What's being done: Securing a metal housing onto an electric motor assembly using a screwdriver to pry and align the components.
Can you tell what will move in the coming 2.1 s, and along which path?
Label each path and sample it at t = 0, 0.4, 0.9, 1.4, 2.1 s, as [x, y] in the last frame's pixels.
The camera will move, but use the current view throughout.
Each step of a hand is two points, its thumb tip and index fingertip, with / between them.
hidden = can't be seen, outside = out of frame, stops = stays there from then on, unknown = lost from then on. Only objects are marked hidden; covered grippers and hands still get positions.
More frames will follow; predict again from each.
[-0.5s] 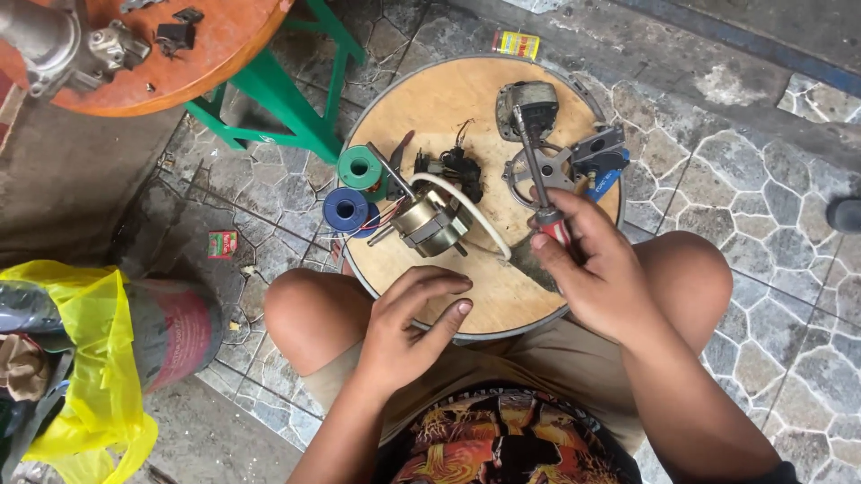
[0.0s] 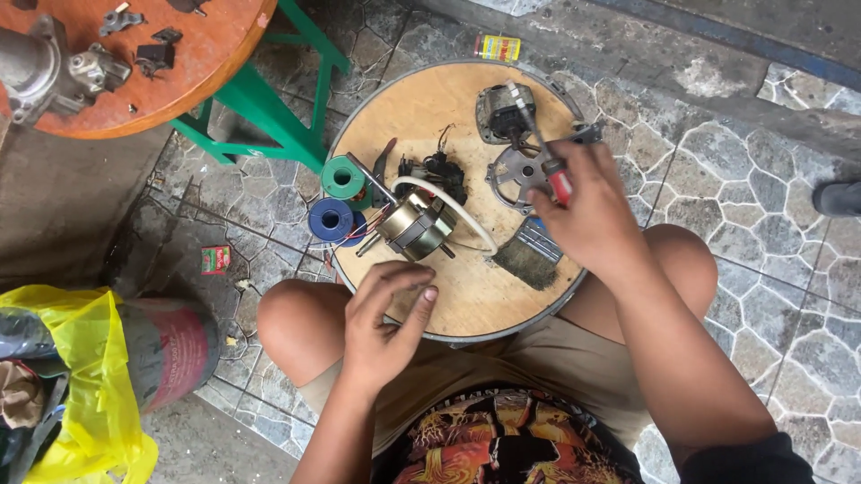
red-handled screwdriver: [548, 157] [516, 184] [551, 140] [575, 146] [519, 224]
black and gray gearbox housing: [585, 134] [585, 134] [565, 147] [557, 159] [444, 261]
round silver motor end cover: [521, 179] [509, 179] [499, 186] stops
left hand: [431, 289]/[430, 275] [448, 308]/[456, 297] [457, 320]/[461, 309] [456, 320]/[460, 311] [449, 288]/[403, 223]
right hand: [534, 193]/[553, 148] [509, 214]/[526, 175] [597, 178]/[571, 137] [575, 177]/[575, 137] [471, 269]/[481, 237]

